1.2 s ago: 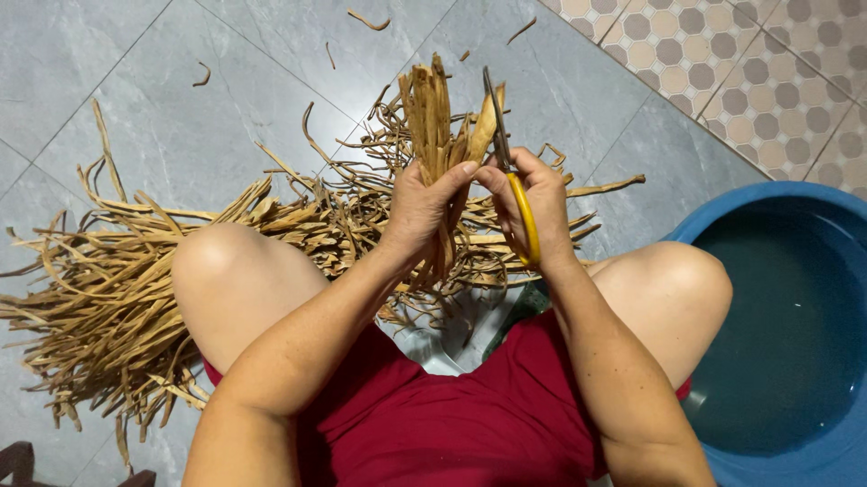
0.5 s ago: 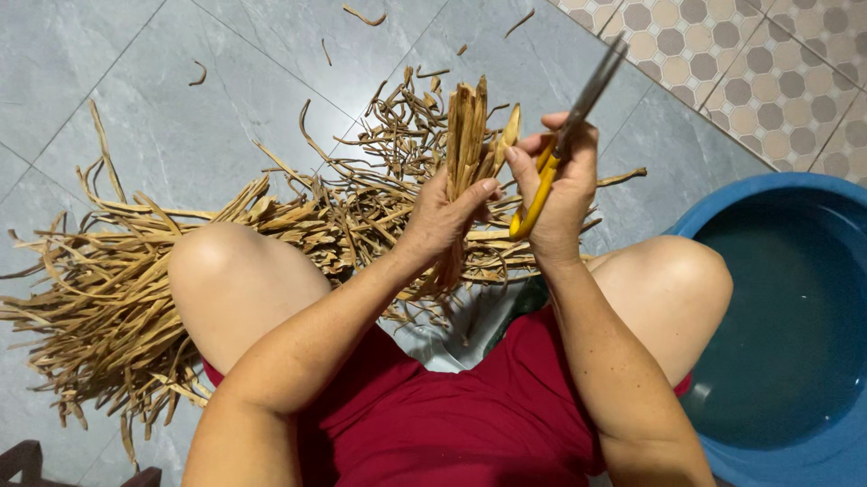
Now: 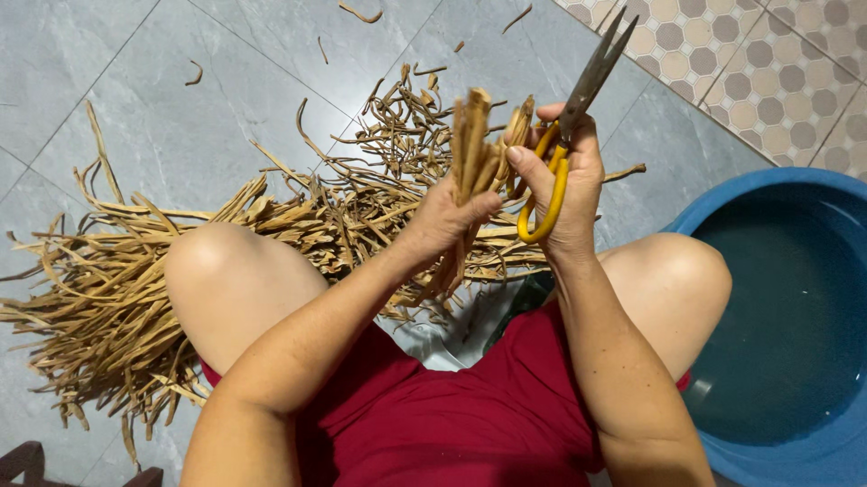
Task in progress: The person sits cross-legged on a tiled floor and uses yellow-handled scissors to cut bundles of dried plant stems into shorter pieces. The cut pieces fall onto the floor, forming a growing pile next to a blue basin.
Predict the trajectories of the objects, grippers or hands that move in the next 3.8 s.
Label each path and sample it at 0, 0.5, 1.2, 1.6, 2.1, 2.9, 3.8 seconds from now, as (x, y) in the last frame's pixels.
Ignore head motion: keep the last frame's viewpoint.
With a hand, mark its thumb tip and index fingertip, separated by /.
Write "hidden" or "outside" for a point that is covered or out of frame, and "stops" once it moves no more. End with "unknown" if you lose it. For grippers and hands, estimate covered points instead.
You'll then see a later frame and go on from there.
yellow-handled scissors: (564, 135) (532, 147) (490, 173) (493, 172) (524, 152) (538, 142) (491, 171)
bundle of dried plant stems: (469, 179) (444, 164) (429, 159) (430, 160) (440, 166) (475, 189) (437, 163)
left hand: (498, 195)/(495, 154) (480, 173)/(480, 158) (454, 154)/(455, 143) (456, 154)/(460, 144) (473, 169)/(479, 159) (499, 200)/(493, 151) (451, 145)/(453, 148)
right hand: (512, 153)/(542, 116) (486, 167)/(516, 126) (457, 186)/(474, 158) (464, 179)/(471, 163) (488, 164)/(504, 147) (501, 158)/(513, 130) (456, 196)/(480, 147)

